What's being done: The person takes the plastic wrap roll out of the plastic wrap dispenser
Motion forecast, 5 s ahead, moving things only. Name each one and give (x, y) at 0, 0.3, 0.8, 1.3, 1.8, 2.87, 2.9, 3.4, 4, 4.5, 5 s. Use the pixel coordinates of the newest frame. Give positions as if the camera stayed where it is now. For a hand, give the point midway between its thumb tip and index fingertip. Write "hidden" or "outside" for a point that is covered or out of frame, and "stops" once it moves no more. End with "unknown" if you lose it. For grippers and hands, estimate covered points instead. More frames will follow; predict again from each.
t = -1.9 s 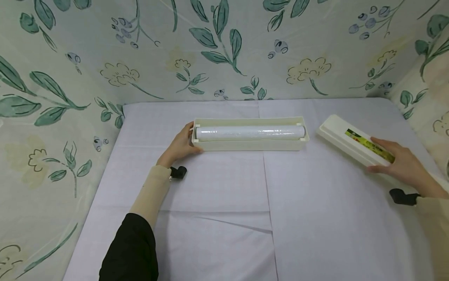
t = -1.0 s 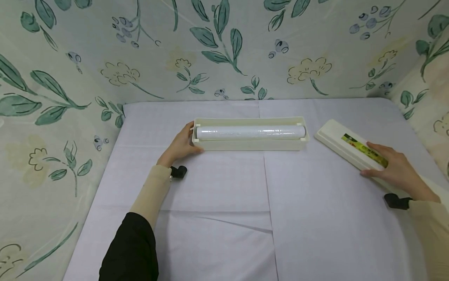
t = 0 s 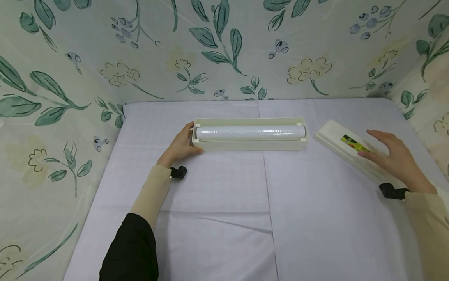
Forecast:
right hand: (370, 141) (364, 132) (350, 124) (327, 119) (304, 118) (261, 127) (260, 127) (253, 129) (247, 131) (243, 131) (241, 133)

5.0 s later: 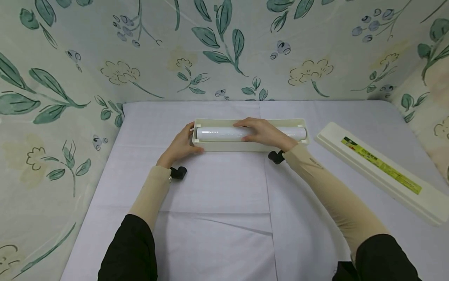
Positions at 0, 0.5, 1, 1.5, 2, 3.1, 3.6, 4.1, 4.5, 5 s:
plastic wrap roll: (251, 134) (251, 134) (251, 133) (252, 132) (252, 128) (267, 124) (276, 124) (283, 123) (286, 123) (293, 125)
right hand: (242, 133) (241, 133) (241, 133) (241, 132) (241, 129) (254, 124) (262, 123) (269, 122) (272, 122) (279, 123)

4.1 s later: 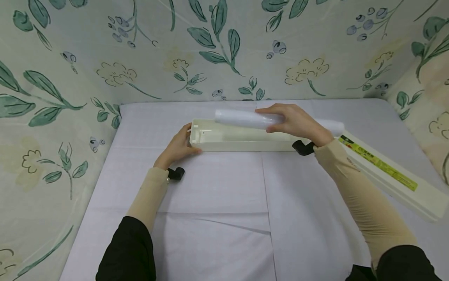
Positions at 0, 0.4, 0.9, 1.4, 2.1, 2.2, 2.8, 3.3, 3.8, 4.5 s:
plastic wrap roll: (279, 123) (283, 123) (289, 124) (294, 125) (301, 126) (301, 126) (307, 128) (311, 129) (315, 131) (320, 133)
right hand: (266, 122) (269, 122) (275, 122) (279, 122) (286, 123) (286, 123) (291, 124) (295, 125) (299, 127) (305, 129)

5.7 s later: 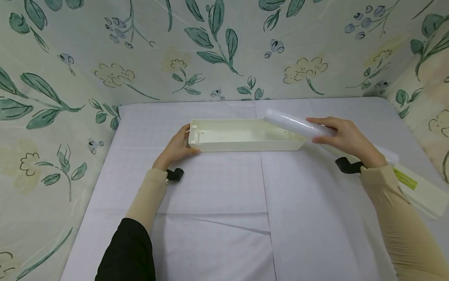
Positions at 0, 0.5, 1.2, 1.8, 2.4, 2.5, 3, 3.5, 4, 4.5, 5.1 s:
plastic wrap roll: (330, 137) (335, 138) (340, 141) (347, 144) (352, 147) (352, 147) (357, 151) (361, 153) (365, 157) (369, 161) (370, 165)
right hand: (315, 130) (319, 132) (323, 133) (330, 136) (336, 138) (338, 138) (342, 140) (347, 142) (353, 145) (357, 149) (359, 153)

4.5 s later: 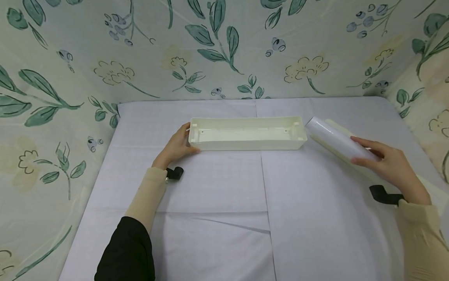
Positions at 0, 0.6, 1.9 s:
plastic wrap roll: (370, 161) (371, 165) (364, 174)
right hand: (358, 148) (360, 153) (352, 164)

